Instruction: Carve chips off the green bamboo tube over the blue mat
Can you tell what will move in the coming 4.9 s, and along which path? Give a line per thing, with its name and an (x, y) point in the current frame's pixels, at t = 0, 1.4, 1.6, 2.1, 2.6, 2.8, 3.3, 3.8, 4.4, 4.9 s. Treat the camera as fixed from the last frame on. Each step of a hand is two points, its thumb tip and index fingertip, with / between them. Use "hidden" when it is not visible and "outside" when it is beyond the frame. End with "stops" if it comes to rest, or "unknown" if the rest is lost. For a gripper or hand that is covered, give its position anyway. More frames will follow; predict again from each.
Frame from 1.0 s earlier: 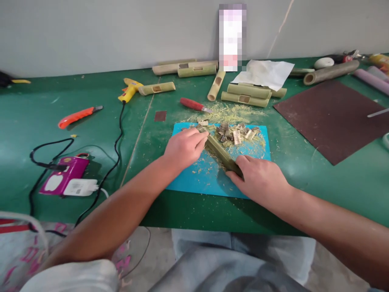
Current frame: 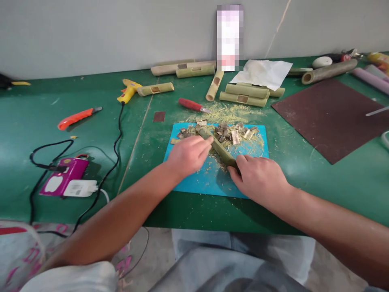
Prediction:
left hand: (214, 151)/(217, 143) (211, 146)/(215, 139) (211, 147)/(214, 139) (211, 147)/(215, 141) (209, 143)/(212, 137) (209, 143)/(213, 136) (206, 137)/(207, 135) (212, 144)/(214, 142) (209, 142)/(213, 141) (206, 136)/(207, 133)

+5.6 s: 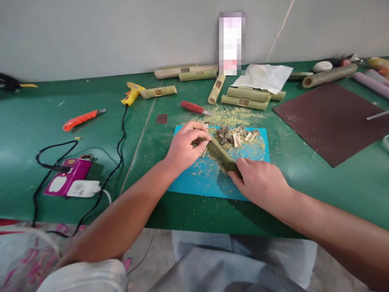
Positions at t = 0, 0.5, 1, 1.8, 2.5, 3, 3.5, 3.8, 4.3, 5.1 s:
left hand: (208, 139)/(210, 141) (206, 139)/(210, 140) (203, 137)/(206, 137) (201, 135)/(206, 134) (207, 139)/(209, 139) (211, 144)/(212, 143) (212, 143)/(212, 144) (204, 134)/(207, 133) (205, 132)/(207, 132) (212, 140)/(211, 141)

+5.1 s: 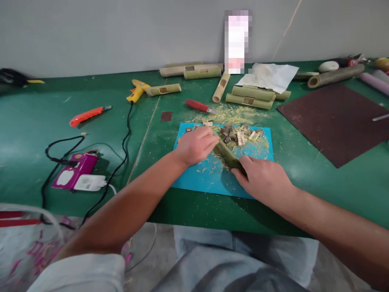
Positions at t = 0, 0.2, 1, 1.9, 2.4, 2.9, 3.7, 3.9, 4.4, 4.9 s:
small brown sandpaper piece: (167, 116) (167, 116) (167, 116) (167, 116) (167, 116) (167, 115) (168, 118) (168, 117) (185, 114) (236, 146)
left hand: (217, 138)/(215, 139) (216, 138)/(216, 139) (217, 137)/(214, 141) (217, 140)/(213, 145) (198, 124)/(198, 128) (173, 118)/(167, 105) (171, 122)/(166, 111) (170, 121)/(166, 111) (183, 117)/(184, 108) (231, 147)/(237, 139)
right hand: (236, 168)/(244, 170) (236, 168)/(245, 170) (236, 168)/(245, 169) (237, 168)/(245, 170) (237, 169)/(246, 171) (236, 168)/(244, 170) (237, 168)/(244, 169) (236, 169)/(244, 169) (234, 163)/(244, 159) (243, 151)/(243, 147)

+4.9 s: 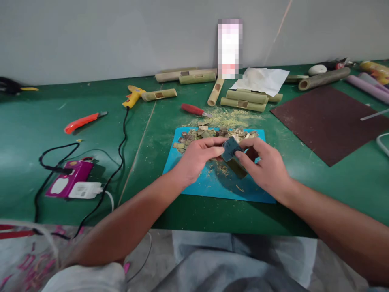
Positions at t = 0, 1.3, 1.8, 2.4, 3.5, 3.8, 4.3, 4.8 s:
left hand: (226, 150)/(232, 142) (229, 156)/(231, 154) (228, 146)/(223, 154) (227, 153)/(226, 140) (234, 157)/(227, 164) (234, 157)/(227, 166) (232, 158)/(225, 170) (236, 163)/(229, 164)
right hand: (238, 153)/(238, 150) (241, 158)/(244, 153) (239, 148)/(241, 156) (233, 155)/(234, 142) (237, 153)/(247, 161) (236, 155)/(245, 163) (234, 156)/(248, 169) (237, 154)/(247, 165)

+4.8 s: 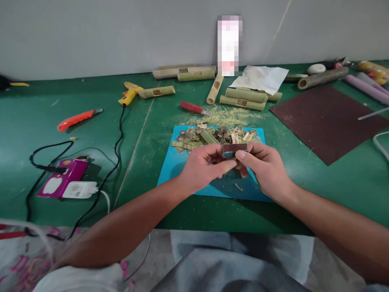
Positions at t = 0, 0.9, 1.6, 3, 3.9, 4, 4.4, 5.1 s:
small brown sandpaper piece: (235, 149) (233, 154) (226, 154) (222, 155) (230, 148) (230, 148) (230, 153) (234, 157)
left hand: (235, 162)/(229, 163) (231, 160)/(218, 172) (227, 161)/(224, 167) (227, 163)/(228, 164) (223, 155)/(223, 165) (223, 153)/(223, 164) (227, 156)/(222, 162) (226, 155)/(223, 159)
right hand: (236, 152)/(247, 164) (232, 158)/(240, 170) (230, 160)/(242, 171) (233, 160)/(236, 166) (241, 149)/(243, 156) (241, 149)/(243, 155) (238, 154)/(238, 154) (228, 164)/(236, 170)

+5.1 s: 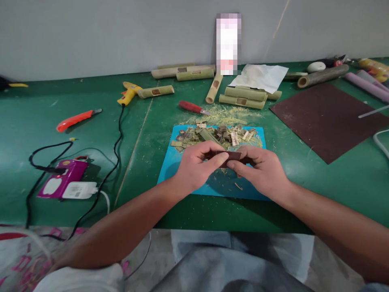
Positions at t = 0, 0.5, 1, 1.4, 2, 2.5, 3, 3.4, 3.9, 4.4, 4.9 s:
small brown sandpaper piece: (233, 156) (232, 155) (228, 154) (264, 131) (238, 139) (214, 137) (196, 136) (193, 134) (194, 136) (192, 137) (193, 141)
left hand: (226, 155)/(223, 158) (230, 157)/(226, 164) (229, 156)/(229, 164) (204, 135)/(201, 150) (187, 122)/(186, 120) (195, 137)/(191, 144) (204, 137)/(205, 135) (203, 133)/(206, 130) (204, 134)/(206, 133) (206, 138)/(209, 136) (202, 137)/(208, 133)
right hand: (227, 163)/(235, 169) (236, 153)/(239, 161) (229, 159)/(241, 170) (250, 137)/(262, 152) (245, 138)/(246, 139) (234, 153)/(236, 148) (232, 164)/(234, 159) (231, 166)/(236, 164) (231, 167)/(229, 155) (231, 167)/(227, 153) (230, 168)/(226, 153)

